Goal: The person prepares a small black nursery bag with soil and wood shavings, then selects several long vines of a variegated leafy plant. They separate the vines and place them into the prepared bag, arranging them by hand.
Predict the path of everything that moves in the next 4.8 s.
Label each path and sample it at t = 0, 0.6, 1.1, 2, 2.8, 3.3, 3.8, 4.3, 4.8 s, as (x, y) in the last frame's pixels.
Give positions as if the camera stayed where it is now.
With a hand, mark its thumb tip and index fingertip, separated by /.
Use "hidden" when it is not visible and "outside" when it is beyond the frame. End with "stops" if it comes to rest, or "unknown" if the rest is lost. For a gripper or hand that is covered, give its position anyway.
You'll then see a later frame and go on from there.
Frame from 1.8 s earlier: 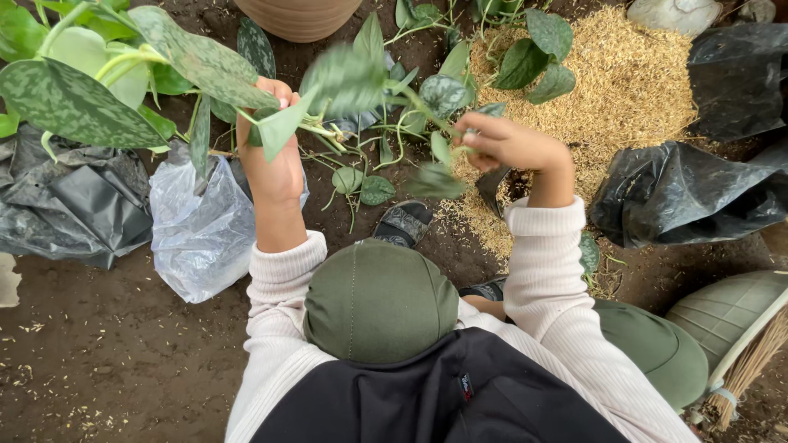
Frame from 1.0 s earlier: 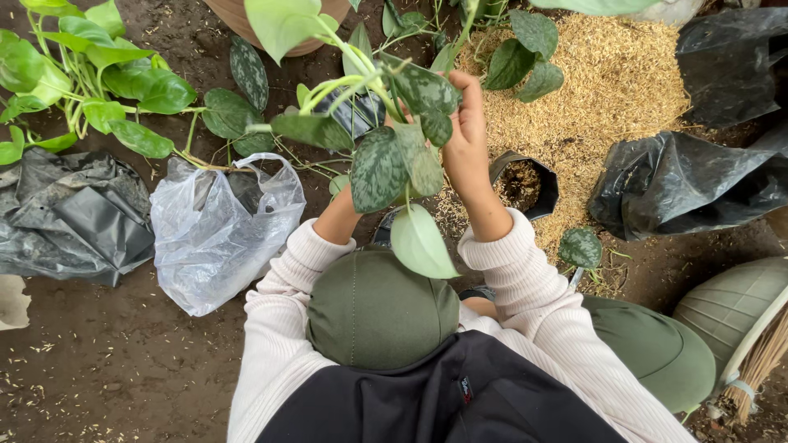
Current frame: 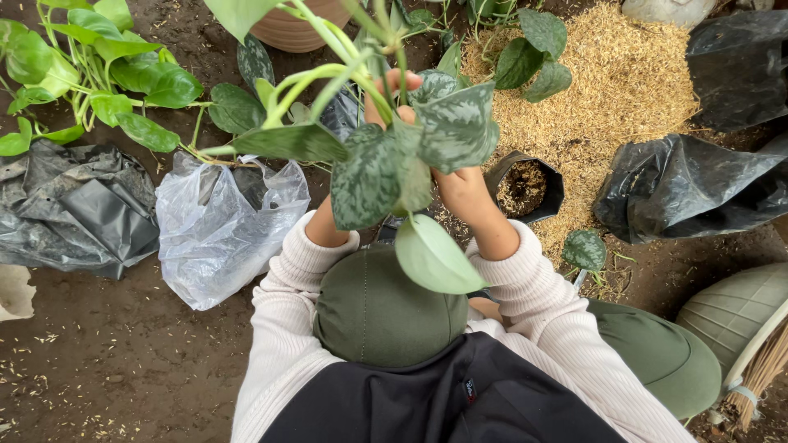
bunch of variegated vine cuttings: (382, 111) (391, 109) (420, 105) (422, 83) (373, 65) (347, 58) (299, 70) (310, 69) (316, 69)
bunch of dark silver-spotted cuttings: hidden hidden hidden hidden (489, 65) (547, 49) (440, 80) (491, 53) hidden
left hand: (424, 109)/(417, 80) (426, 112)/(426, 71) (468, 125)/(448, 58) (432, 112)/(441, 83) (378, 105)/(380, 97) (365, 110)/(364, 91) (330, 97)/(322, 78) (337, 95)/(331, 77) (341, 96)/(335, 78)
right hand: (436, 156)/(421, 136) (434, 168)/(420, 148) (431, 131)/(445, 101) (418, 124)/(428, 103) (481, 81)/(466, 90) (542, 76)/(514, 85) (448, 114)/(438, 115) (496, 79)/(485, 81) (441, 121)/(452, 110)

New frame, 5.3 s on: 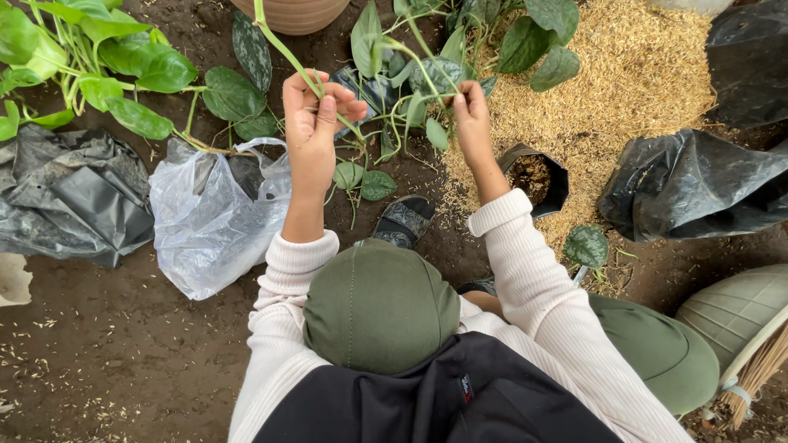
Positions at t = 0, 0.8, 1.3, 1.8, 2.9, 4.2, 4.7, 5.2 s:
bunch of variegated vine cuttings: (302, 71) (383, 83) (380, 86) (383, 98) (409, 78) (347, 78) (328, 74) (340, 78)
left hand: (328, 96)/(323, 79) (400, 114)/(393, 100) (393, 123)/(390, 117) (396, 126)/(399, 122) (412, 125)/(427, 126) (359, 120)/(361, 104) (337, 99)/(363, 117) (364, 101)/(387, 91)
right hand: (454, 96)/(451, 97) (422, 101)/(409, 101) (409, 115)/(403, 113) (441, 91)/(432, 88) (442, 103)/(441, 90) (369, 140)/(382, 121) (417, 85)/(435, 77) (434, 97)/(430, 87)

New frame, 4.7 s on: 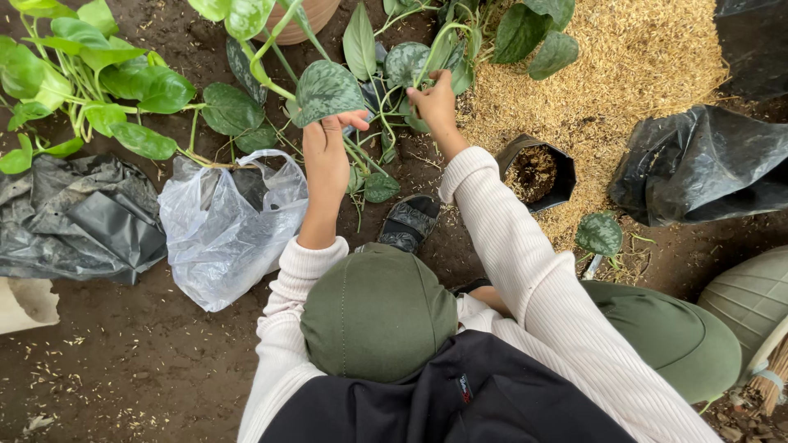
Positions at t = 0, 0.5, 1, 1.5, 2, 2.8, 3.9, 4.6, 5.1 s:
bunch of variegated vine cuttings: (314, 86) (326, 90) (325, 99) (334, 97) (310, 97) (294, 72) (211, 93) (211, 73) (219, 68)
thin small-leaved vine: (412, 74) (412, 74) (412, 74) (412, 74) (412, 74) (410, 68) (336, 176) stops
left hand: (325, 110)/(353, 125) (352, 110)/(374, 98) (357, 118)/(353, 80) (351, 124)/(357, 101) (338, 125)/(355, 116) (336, 108)/(358, 113) (281, 118)/(307, 126) (278, 107)/(306, 117) (293, 108)/(315, 115)
right hand: (410, 86)/(427, 75) (425, 98)/(420, 88) (378, 142)/(365, 131) (382, 136)/(374, 125) (428, 69)/(420, 56) (442, 71)/(443, 52) (425, 132)/(417, 121) (498, 43)/(508, 22) (582, 16)/(567, 4)

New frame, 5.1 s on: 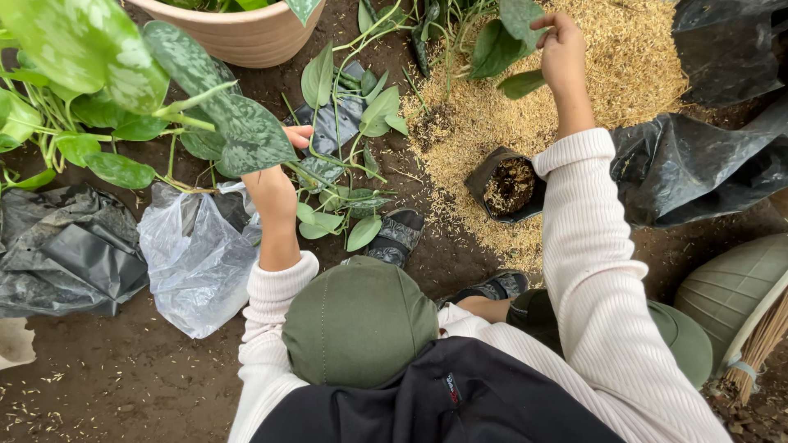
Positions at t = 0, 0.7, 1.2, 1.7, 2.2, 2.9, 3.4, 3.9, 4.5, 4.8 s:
bunch of variegated vine cuttings: (203, 105) (98, 180) (57, 188) (59, 155) (71, 126) (428, 89) (406, 66) (424, 88) (450, 99) (474, 142)
left hand: (275, 137)/(297, 143) (176, 171)/(197, 171) (147, 173)/(167, 168) (159, 152)/(192, 162) (176, 132)/(204, 142) (448, 130)/(458, 86) (433, 108)/(433, 82) (446, 119)/(443, 125) (452, 162)/(461, 128) (482, 163)/(487, 110)
right hand: (542, 38)/(527, 27) (360, 26)/(344, 24) unknown

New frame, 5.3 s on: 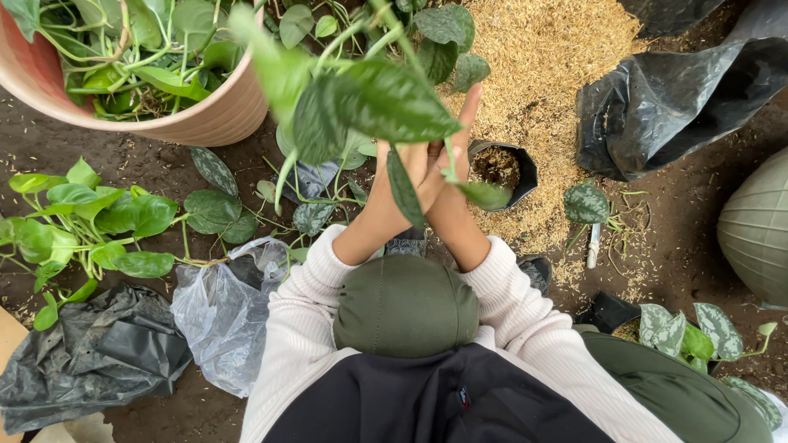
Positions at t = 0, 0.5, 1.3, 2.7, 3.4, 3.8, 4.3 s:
bunch of variegated vine cuttings: (376, 111) (348, 105) (356, 100) (326, 113) (61, 277) (44, 310) (43, 301)
left hand: (451, 159)/(440, 116) (423, 145)/(435, 136) (399, 125)/(403, 114) (393, 149)/(410, 132) (113, 252)/(143, 234) (117, 270)/(146, 251) (126, 253)/(153, 239)
right hand: (452, 124)/(477, 76) (422, 160)/(469, 131) (395, 146)/(404, 128) (383, 160)/(392, 150) (280, 89)/(270, 91) (201, 41)/(206, 27) unknown

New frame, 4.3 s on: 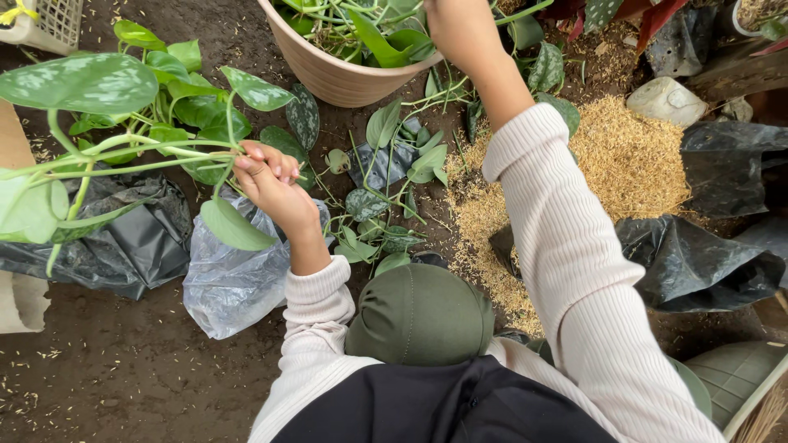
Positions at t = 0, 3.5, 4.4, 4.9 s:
bunch of variegated vine cuttings: (142, 160) (103, 228) (264, 17) (258, 0)
ribbed terracotta-colored pot of cuttings: (355, 37) (399, 28) (412, 63) (409, 41)
long green vine cutting: hidden hidden (472, 7) outside
left hand: (236, 158)/(262, 158) (185, 204)/(213, 195) (325, 16)/(287, 4) outside

